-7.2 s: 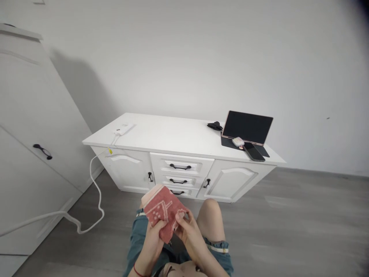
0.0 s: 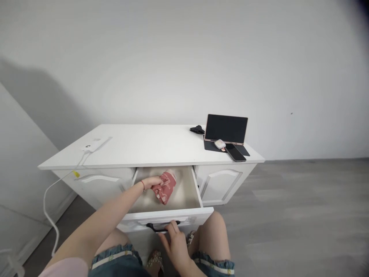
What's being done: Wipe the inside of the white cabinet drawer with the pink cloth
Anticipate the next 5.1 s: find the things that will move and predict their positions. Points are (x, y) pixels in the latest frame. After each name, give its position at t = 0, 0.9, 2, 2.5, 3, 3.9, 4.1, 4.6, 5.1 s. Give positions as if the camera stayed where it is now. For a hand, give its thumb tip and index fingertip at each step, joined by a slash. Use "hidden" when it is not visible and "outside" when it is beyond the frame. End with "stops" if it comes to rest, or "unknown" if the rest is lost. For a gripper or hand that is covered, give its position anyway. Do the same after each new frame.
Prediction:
pink cloth: hidden (101, 227) (169, 198) (187, 206) (162, 212) (158, 201) (169, 200) (135, 204) (139, 214)
white drawer with black handle: (165, 221) (163, 203) (159, 200) stops
right hand: (162, 233)/(163, 231) (163, 211)/(163, 211) (201, 190)/(197, 187) (204, 187)/(197, 187) (203, 188)/(197, 187) (202, 189)/(197, 188) (202, 189)/(197, 188) (202, 189)/(197, 187) (171, 209)/(167, 201)

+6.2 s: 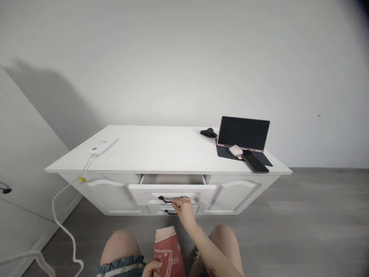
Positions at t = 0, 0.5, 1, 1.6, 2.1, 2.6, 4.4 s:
pink cloth: hidden hidden (158, 263) (183, 256) (168, 274) (166, 268) (161, 258)
white drawer with black handle: (172, 195) (173, 184) stops
right hand: (173, 203)/(169, 201) (174, 188)/(170, 187) (179, 227)/(169, 233) (194, 240)/(191, 238) (175, 250)/(172, 247) (174, 257)/(174, 246) (169, 247)/(170, 232)

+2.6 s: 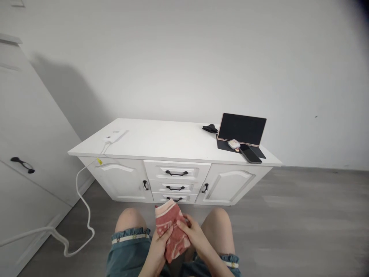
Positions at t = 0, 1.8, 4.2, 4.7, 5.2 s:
pink cloth: (172, 229) (168, 222) hidden hidden hidden
white drawer with black handle: (176, 172) (176, 172) (176, 206) (178, 206) (179, 212)
right hand: (179, 221)/(178, 216) (175, 213)/(175, 204) (176, 214)/(174, 215) (173, 215)/(171, 215) (173, 220)/(171, 221)

